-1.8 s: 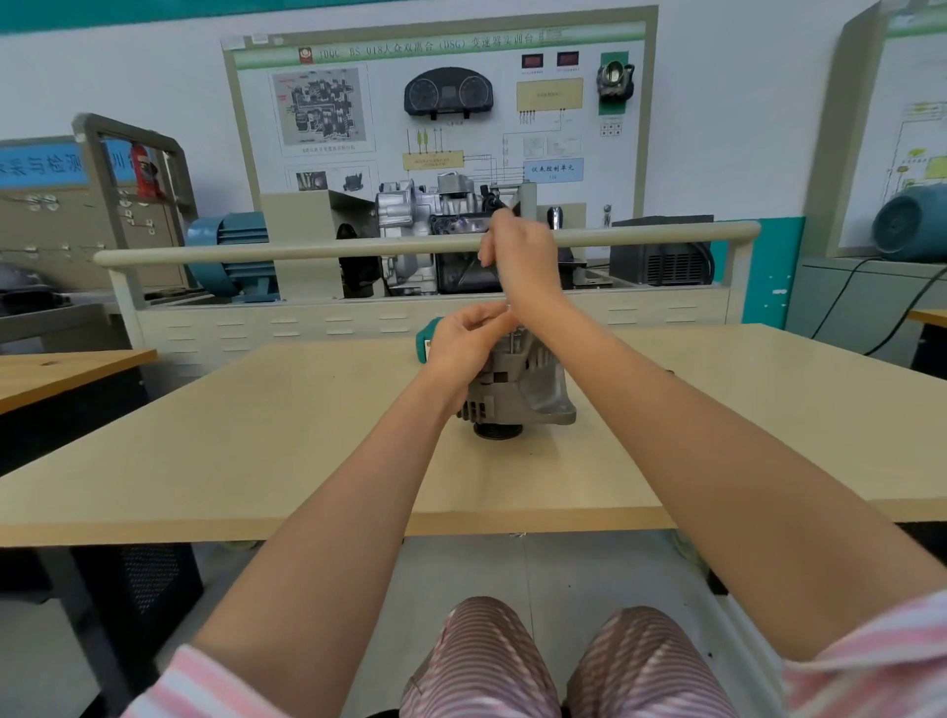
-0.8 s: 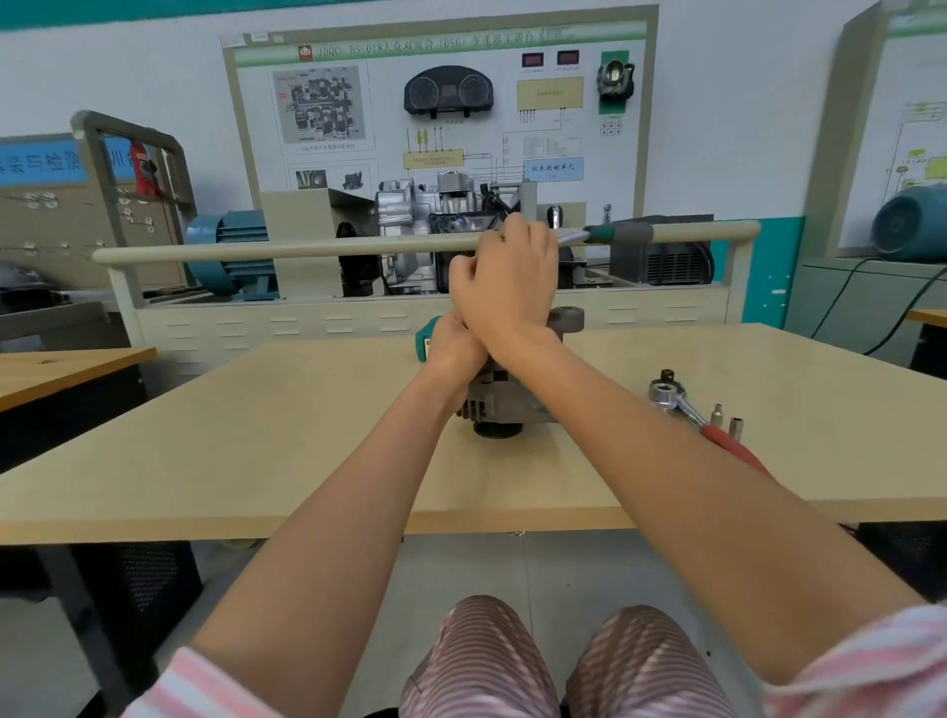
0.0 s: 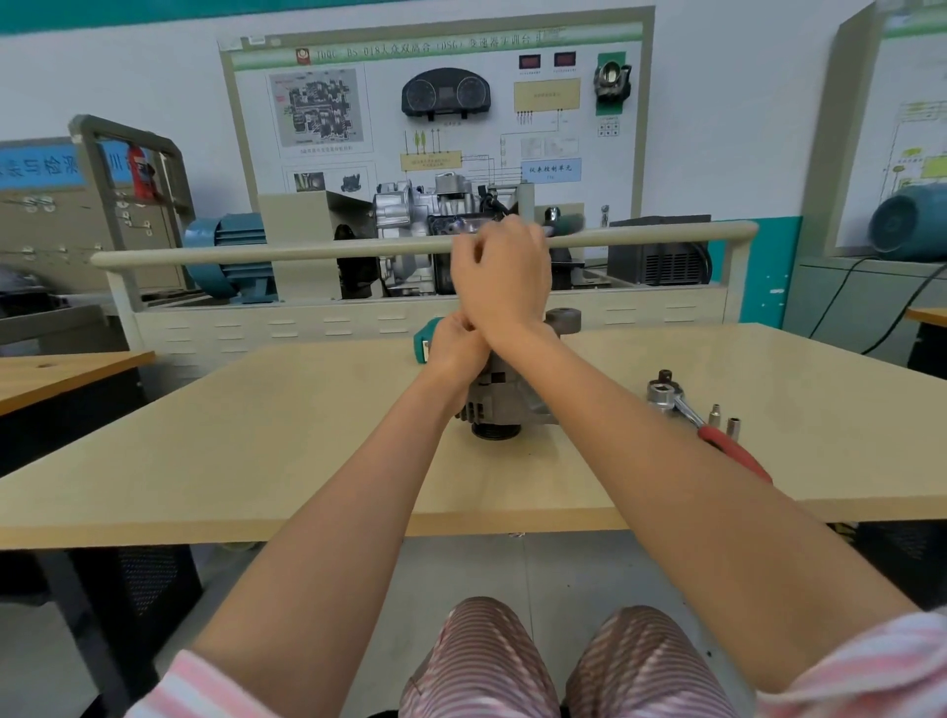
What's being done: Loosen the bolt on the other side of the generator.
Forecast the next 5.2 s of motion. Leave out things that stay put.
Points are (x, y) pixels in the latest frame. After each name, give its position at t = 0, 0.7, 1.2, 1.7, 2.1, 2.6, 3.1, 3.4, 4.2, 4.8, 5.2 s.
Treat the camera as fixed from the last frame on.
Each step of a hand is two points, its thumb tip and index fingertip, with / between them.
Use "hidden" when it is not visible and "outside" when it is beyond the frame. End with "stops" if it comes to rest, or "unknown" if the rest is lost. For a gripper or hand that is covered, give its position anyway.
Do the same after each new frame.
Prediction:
green-handled ratchet wrench: (550, 228) (491, 239) (511, 236) (562, 231) (505, 246) (570, 237) (487, 245) (569, 235) (566, 233) (481, 240) (557, 231)
left hand: (495, 327)/(504, 325) (513, 314)/(518, 312) (511, 318)/(516, 311) (489, 321)/(498, 325) (513, 314)/(514, 306) (491, 319)/(499, 325) (517, 317)/(518, 314) (495, 334)/(504, 329) (492, 331)/(500, 332) (517, 315)/(516, 312) (494, 330)/(503, 328)
right hand: (475, 234)/(471, 266) (511, 211)/(491, 252) (497, 212)/(489, 262) (470, 248)/(477, 260) (501, 209)/(493, 246) (469, 247)/(478, 265) (500, 213)/(497, 244) (475, 250)/(483, 270) (478, 250)/(482, 262) (514, 208)/(504, 241) (472, 235)/(470, 271)

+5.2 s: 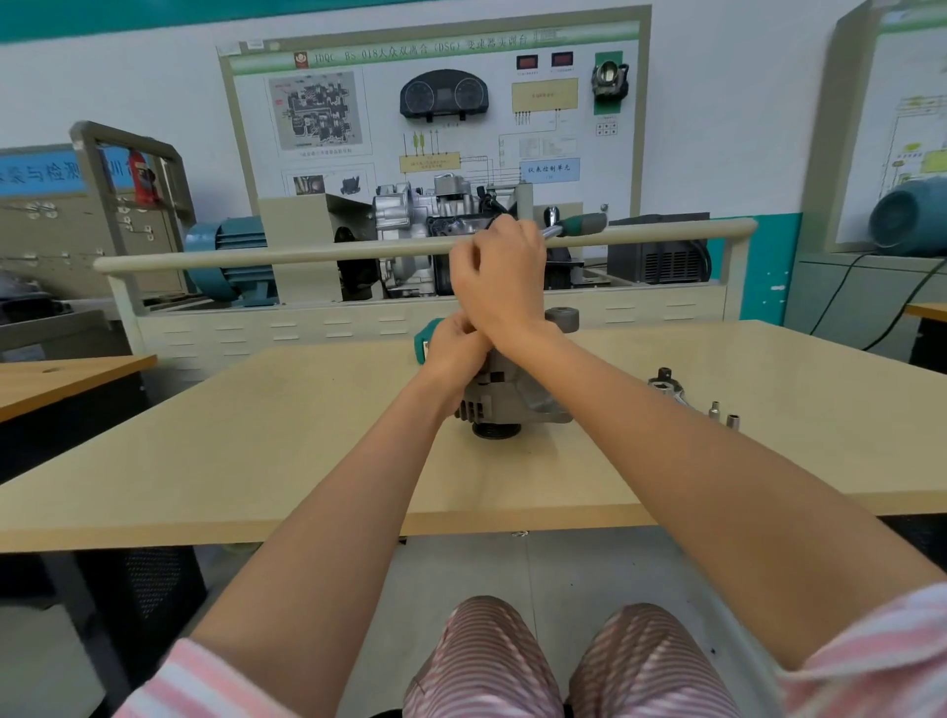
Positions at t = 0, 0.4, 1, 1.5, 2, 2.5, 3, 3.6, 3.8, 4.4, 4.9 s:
green-handled ratchet wrench: (553, 231) (470, 246) (558, 239) (472, 240) (482, 242) (486, 228) (570, 234) (578, 241) (513, 247) (581, 247) (518, 249)
left hand: (493, 330)/(502, 328) (514, 318)/(516, 310) (498, 332)/(509, 328) (507, 324)/(514, 320) (510, 315)/(524, 313) (495, 317)/(504, 313) (516, 315)/(522, 300) (508, 311)/(517, 302) (509, 311)/(524, 306) (520, 319)/(505, 314) (507, 318)/(515, 324)
right hand: (469, 236)/(468, 272) (499, 209)/(506, 237) (475, 228)/(473, 274) (483, 214)/(488, 250) (485, 217)/(478, 264) (460, 222)/(462, 270) (479, 236)/(509, 258) (477, 216)/(493, 256) (476, 208)/(496, 255) (486, 230)/(506, 253) (460, 248)/(486, 256)

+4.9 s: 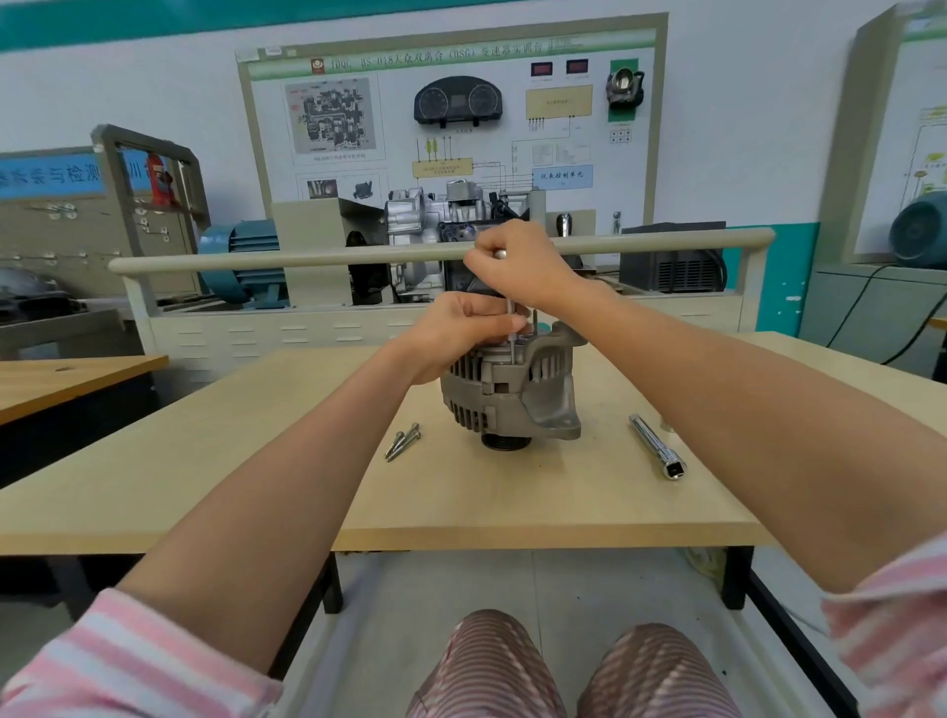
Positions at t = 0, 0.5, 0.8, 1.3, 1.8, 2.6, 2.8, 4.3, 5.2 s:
green-handled ratchet wrench: (533, 258) (584, 243) (574, 247) (587, 251) (579, 252) stops
left hand: (520, 328)/(528, 334) (526, 323)/(505, 330) (524, 318)/(528, 334) (523, 321)/(506, 334) (521, 323)/(528, 333) (526, 316)/(527, 335) (522, 321)/(526, 333) (519, 322)/(509, 337) (521, 318)/(509, 337)
right hand: (473, 255)/(500, 264) (492, 247)/(502, 262) (478, 262)/(507, 269) (519, 258)/(511, 260) (479, 262)/(507, 269) (470, 254)/(507, 267) (457, 254)/(502, 271) (475, 252)/(500, 268) (478, 249)/(507, 266)

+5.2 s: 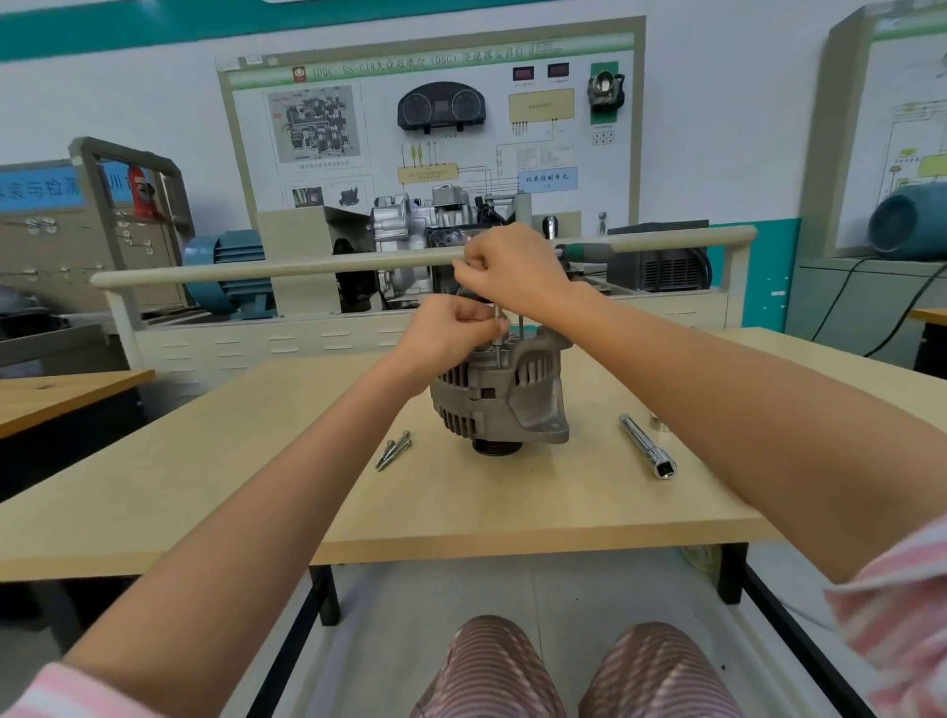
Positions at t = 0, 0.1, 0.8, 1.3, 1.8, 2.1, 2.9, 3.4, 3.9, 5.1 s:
left hand: (507, 323)/(496, 342) (508, 323)/(494, 343) (504, 323)/(491, 338) (500, 329)/(480, 336) (504, 327)/(510, 339) (503, 326)/(477, 337) (504, 329)/(490, 343) (502, 323)/(505, 335) (504, 320)/(486, 336) (502, 322)/(510, 333)
right hand: (462, 255)/(491, 272) (457, 256)/(488, 269) (449, 254)/(479, 274) (464, 249)/(479, 267) (446, 268)/(483, 274) (476, 254)/(484, 268) (474, 253)/(483, 269) (436, 248)/(471, 275) (456, 246)/(476, 266) (436, 266)/(463, 273)

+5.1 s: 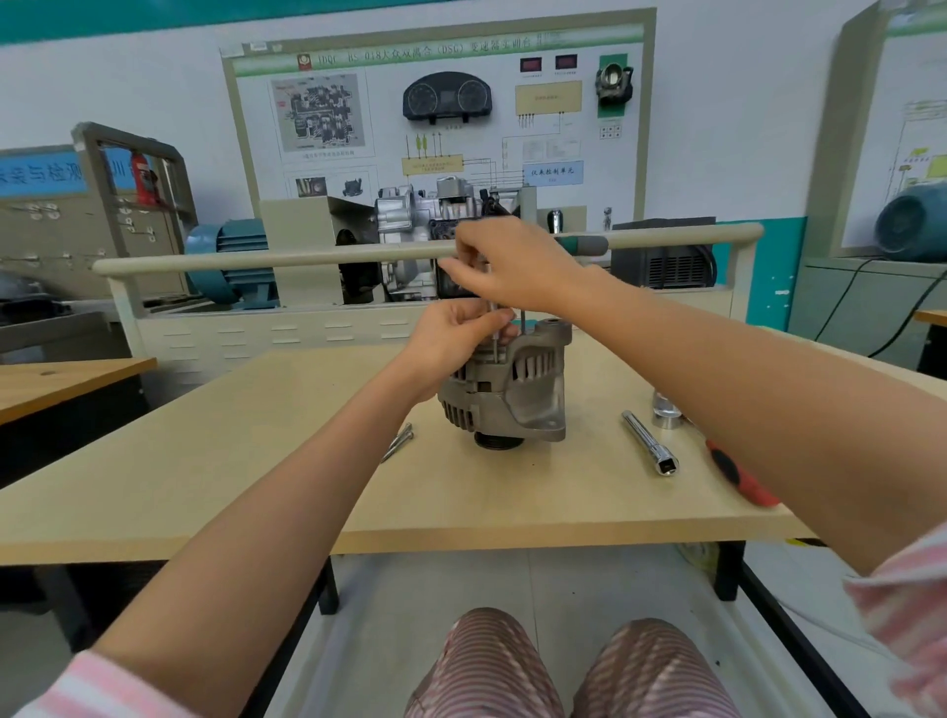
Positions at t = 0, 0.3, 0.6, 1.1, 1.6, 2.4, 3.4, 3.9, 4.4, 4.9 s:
green-handled ratchet wrench: (559, 246) (566, 250) (564, 235) (580, 256) (534, 251) (554, 248) (571, 246) (555, 252) (581, 254) (542, 245)
left hand: (507, 315)/(515, 327) (509, 313)/(515, 328) (500, 321)/(509, 314) (508, 326)/(507, 323) (501, 317)/(513, 326) (499, 321)/(500, 334) (502, 324)/(486, 332) (502, 316)/(512, 327) (501, 323)/(482, 332) (501, 325)/(495, 333)
right hand: (442, 258)/(469, 265) (490, 253)/(489, 254) (459, 250)/(484, 262) (480, 250)/(492, 258) (455, 255)/(487, 268) (462, 254)/(489, 268) (467, 247)/(490, 266) (459, 257)/(490, 262) (466, 243)/(491, 266) (449, 254)/(480, 269)

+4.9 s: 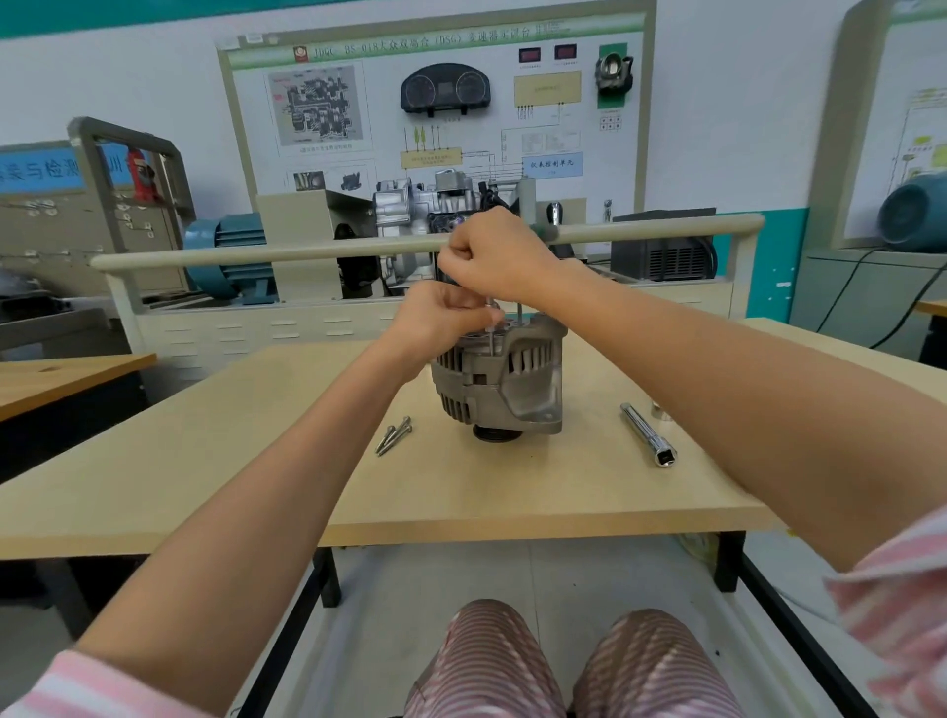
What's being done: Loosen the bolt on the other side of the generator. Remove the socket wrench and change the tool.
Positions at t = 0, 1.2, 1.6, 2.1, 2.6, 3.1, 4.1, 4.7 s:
green-handled ratchet wrench: (539, 235) (567, 238) (566, 231) (590, 215) (611, 257) (615, 342) (626, 380) (667, 358)
long steel bolt: (491, 342) (492, 343) (493, 346) (492, 338) (432, 290) (373, 436) hidden hidden
left hand: (498, 317)/(493, 325) (508, 322)/(493, 317) (496, 337)/(499, 326) (496, 323)/(494, 317) (427, 263)/(432, 259) (388, 412)/(377, 413) (413, 369)/(385, 369) (604, 304)/(605, 317)
right hand: (445, 245)/(476, 261) (475, 244)/(477, 253) (465, 239)/(474, 250) (486, 194)/(504, 212) (552, 194)/(565, 214) (580, 280)/(585, 278) (606, 313)/(600, 313) (643, 272)/(626, 268)

